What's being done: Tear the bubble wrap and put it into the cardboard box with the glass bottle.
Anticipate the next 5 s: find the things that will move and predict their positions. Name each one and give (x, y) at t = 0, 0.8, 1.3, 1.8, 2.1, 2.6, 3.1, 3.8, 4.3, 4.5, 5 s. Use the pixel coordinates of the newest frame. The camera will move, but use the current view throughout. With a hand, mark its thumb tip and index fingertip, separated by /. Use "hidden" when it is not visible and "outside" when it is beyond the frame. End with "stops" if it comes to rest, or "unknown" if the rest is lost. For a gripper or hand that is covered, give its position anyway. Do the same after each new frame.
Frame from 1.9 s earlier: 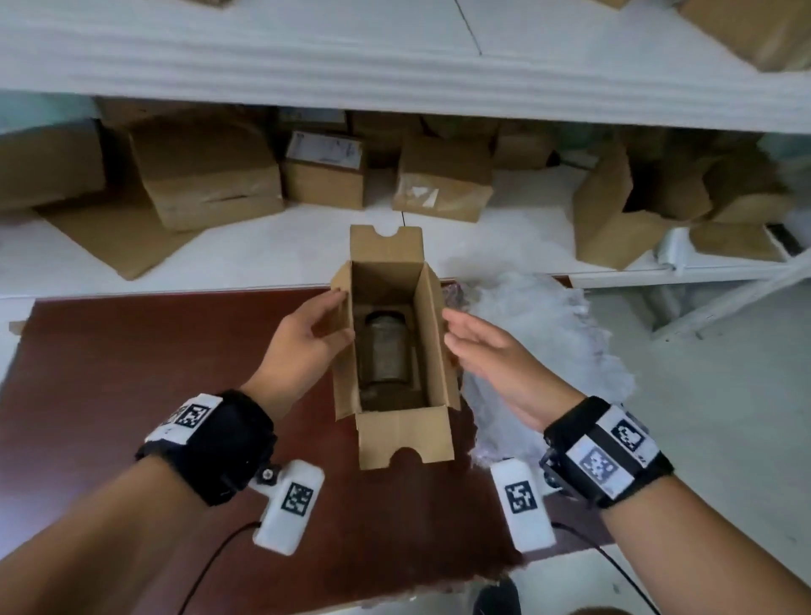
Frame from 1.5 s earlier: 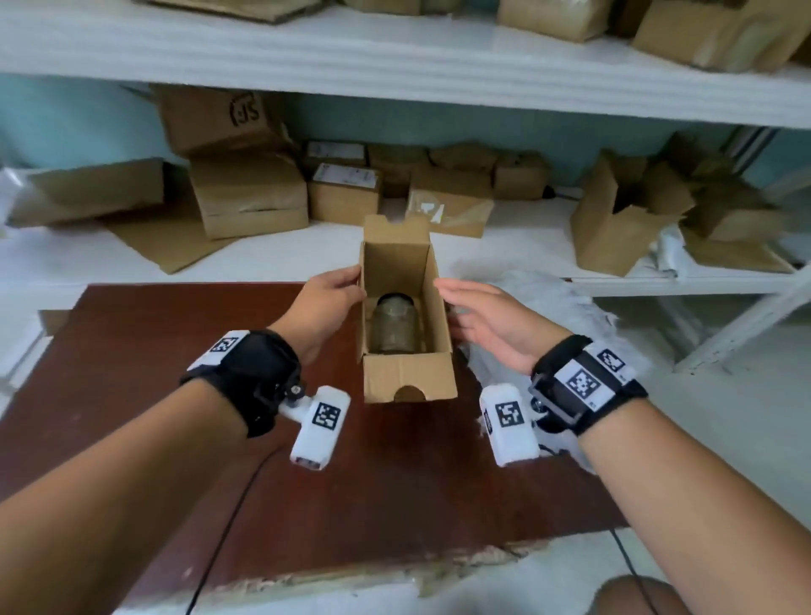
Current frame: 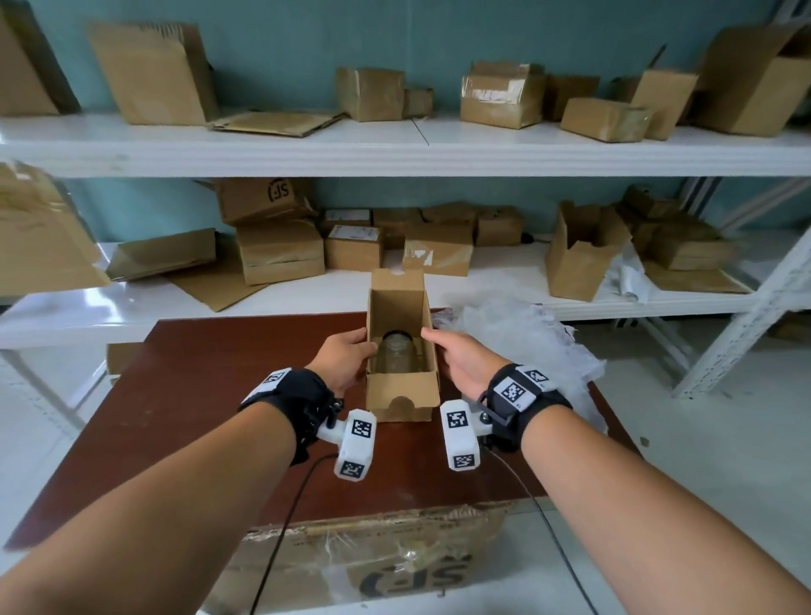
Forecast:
open cardboard box with glass bottle: (400, 349) (417, 359) (408, 363) (408, 352) (406, 352) stops
bubble wrap piece: hidden hidden hidden hidden (489, 324) (497, 283) (456, 253) (404, 280) (391, 289) (400, 298) (408, 326)
left hand: (376, 348)/(384, 335) (395, 352)/(405, 349) (382, 373)/(364, 320) (378, 377)/(393, 320) (375, 362)/(379, 323) (378, 294)/(389, 284) (444, 272)/(449, 261) (410, 254)/(409, 236) (378, 273)/(401, 275) (396, 285)/(415, 286) (404, 328)/(394, 327)
right hand: (414, 331)/(411, 331) (439, 341)/(429, 344) (466, 339)/(464, 338) (492, 356)/(493, 368) (509, 326)/(494, 321) (521, 271)/(515, 278) (471, 228)/(458, 229) (410, 269)/(419, 258) (447, 293)/(420, 272) (433, 318)/(410, 290) (432, 327)/(409, 311)

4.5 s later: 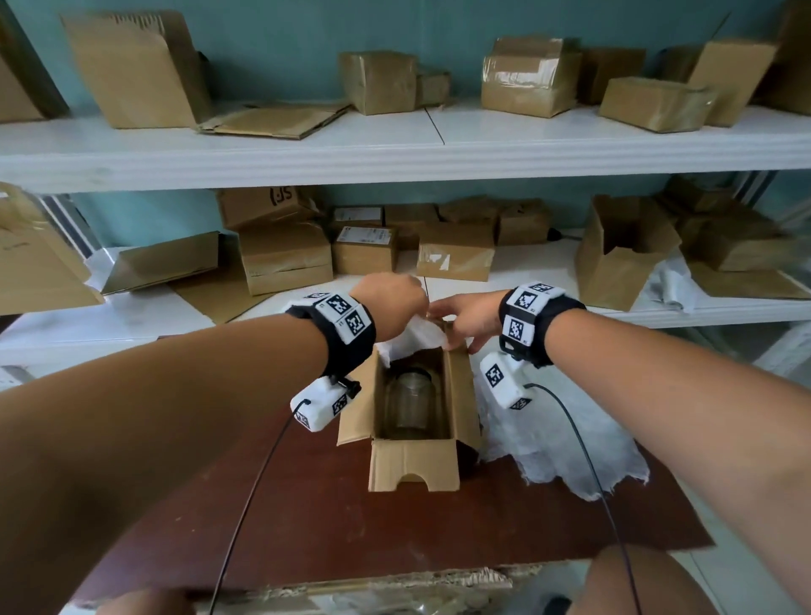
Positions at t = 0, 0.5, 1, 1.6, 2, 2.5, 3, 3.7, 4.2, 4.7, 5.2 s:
open cardboard box with glass bottle: (413, 408) (416, 409) (410, 416) (399, 437) (397, 429) (400, 430) (399, 442) (394, 471) stops
bubble wrap piece: (411, 340) (420, 365) (411, 357) (408, 383) (394, 381) stops
bubble wrap piece: hidden hidden hidden hidden hidden hidden hidden hidden hidden (477, 274) (398, 300)
bubble wrap sheet: hidden hidden hidden hidden hidden (512, 368) (519, 331) (515, 294) (518, 375) (438, 244) (480, 252)
left hand: (408, 310)/(429, 310) (416, 355)/(406, 352) (390, 312)/(415, 335) (397, 377)/(384, 381) (377, 321)/(402, 325) (373, 356)/(404, 347) (401, 335)/(437, 334) (471, 329)/(465, 267) (467, 340)/(475, 324) (463, 261)/(485, 309) (379, 288)/(385, 295)
right hand: (450, 347)/(424, 311) (449, 356)/(422, 335) (440, 363)/(419, 342) (429, 381)/(402, 346) (436, 353)/(417, 332) (506, 404)/(507, 400) (567, 343)/(538, 320) (537, 271)/(531, 262) (528, 360)/(528, 377) (462, 290)/(457, 285) (454, 275)/(439, 266)

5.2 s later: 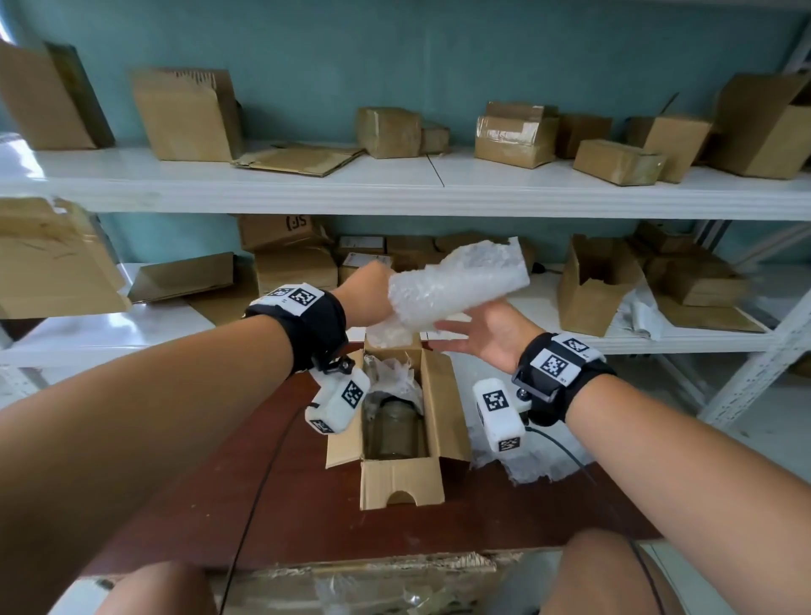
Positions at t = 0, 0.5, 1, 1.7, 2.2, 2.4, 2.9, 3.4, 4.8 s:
open cardboard box with glass bottle: (399, 425) (399, 425) (399, 425) (402, 432) (407, 430) (410, 429) (407, 429) (403, 425) (389, 455)
bubble wrap piece: (403, 311) (374, 306) (375, 336) (406, 413) (423, 435) (423, 441) hidden hidden hidden
bubble wrap sheet: (471, 274) (485, 275) (511, 380) (487, 354) hidden hidden hidden hidden hidden
left hand: (388, 301)/(393, 307) (372, 295)/(375, 292) (379, 313)/(384, 327) (394, 407)/(408, 399) (394, 450)/(395, 448) (406, 441)/(403, 445) (425, 417)/(414, 432) (399, 455)/(392, 472) unknown
right hand: (450, 291)/(438, 285) (501, 305)/(497, 305) (528, 367)/(538, 365) (434, 395)/(414, 364) (427, 398)/(415, 367) (428, 400)/(416, 366) (430, 400)/(414, 346) (430, 401)/(413, 342) (393, 339)/(404, 375)

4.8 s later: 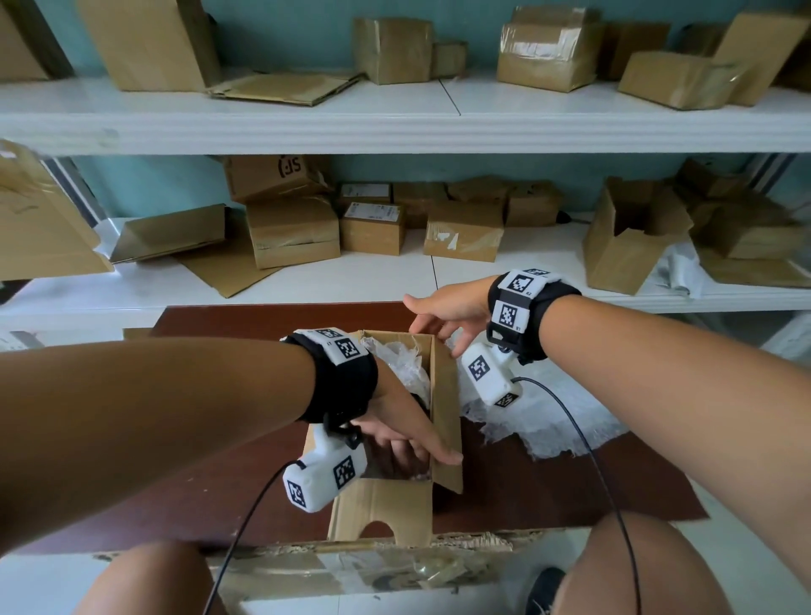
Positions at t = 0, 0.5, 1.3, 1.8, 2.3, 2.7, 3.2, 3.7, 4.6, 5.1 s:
open cardboard box with glass bottle: (395, 437) (391, 423) (383, 411) (358, 422) (360, 429) (360, 429) (360, 429) (360, 429) (373, 430) (375, 430)
small bubble wrap piece: hidden hidden (505, 356) (503, 266) (387, 257) (389, 286) (367, 314) (381, 368) (386, 385) (400, 400)
right hand: (399, 303)/(413, 342) (513, 366)/(497, 351) (532, 374)/(524, 377) (514, 293)/(498, 280) (418, 275)/(399, 247) (383, 267)/(374, 262) (405, 308)/(399, 284) (403, 320)/(406, 355) (454, 374)/(406, 372) (453, 378)/(405, 371)

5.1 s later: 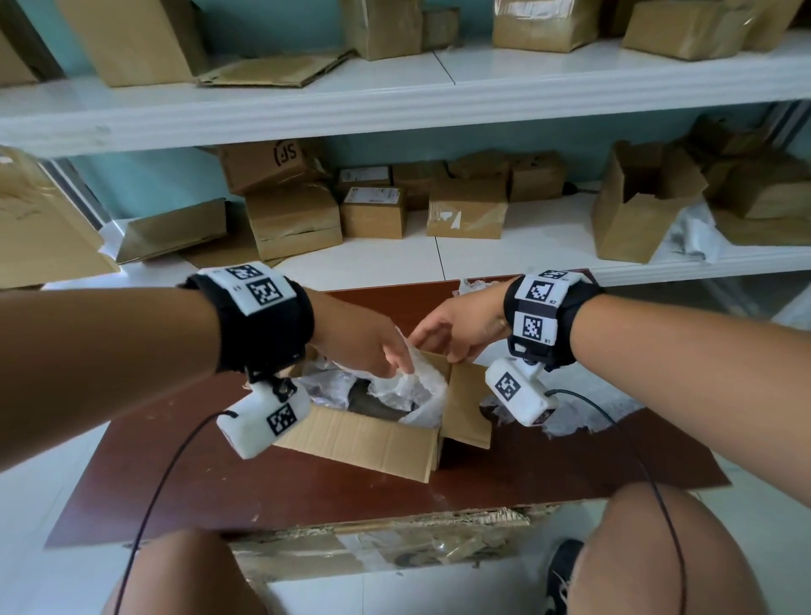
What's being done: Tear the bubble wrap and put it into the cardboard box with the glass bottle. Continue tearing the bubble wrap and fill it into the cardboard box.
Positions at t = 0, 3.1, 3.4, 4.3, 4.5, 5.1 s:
open cardboard box with glass bottle: (384, 412) (381, 408) (366, 400) (356, 386) (369, 387) (369, 397)
small bubble wrap piece: (408, 382) (389, 382) (389, 382) hidden hidden hidden
left hand: (389, 371)/(411, 376) (332, 362)/(331, 378) (288, 382)/(264, 401) (345, 337)/(360, 334) (351, 326)/(377, 325) (353, 334)/(380, 341)
right hand: (462, 357)/(412, 353) (459, 360)/(417, 356) (459, 366)/(421, 343) (529, 350)/(488, 333) (488, 376)/(460, 354) (491, 377)/(488, 369)

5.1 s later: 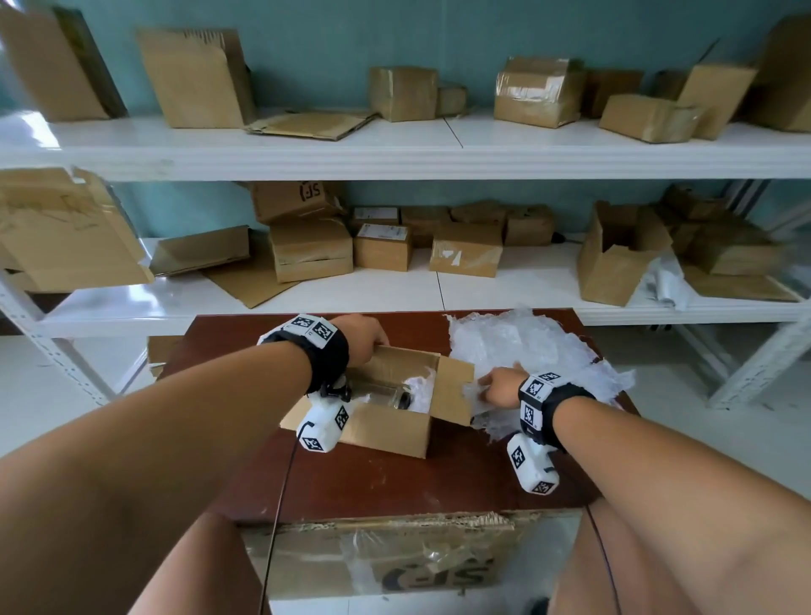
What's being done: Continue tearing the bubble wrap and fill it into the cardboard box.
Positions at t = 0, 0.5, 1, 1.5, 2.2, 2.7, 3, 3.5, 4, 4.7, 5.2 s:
large bubble wrap piece: (488, 387) (486, 324) (448, 245) (389, 250) (400, 265) (390, 308) (406, 299) (367, 320) (379, 368) (379, 379) (372, 386)
left hand: (366, 346)/(388, 355) (371, 331)/(402, 324) (420, 274)/(431, 263) (396, 228)/(342, 184) (404, 279)/(404, 239) (404, 281)/(407, 282) (409, 289)/(409, 241) (381, 306)/(386, 280) (376, 361)/(392, 363) (393, 380)/(388, 389) (365, 373)/(392, 379)
right hand: (483, 395)/(481, 389) (495, 322)/(489, 322) (472, 227)/(454, 220) (432, 236)/(414, 248) (431, 246)/(402, 245) (411, 271)/(406, 270) (412, 298)/(403, 293) (412, 303)/(407, 301) (401, 304)/(404, 344) (395, 308)/(399, 356) (394, 318)/(399, 354)

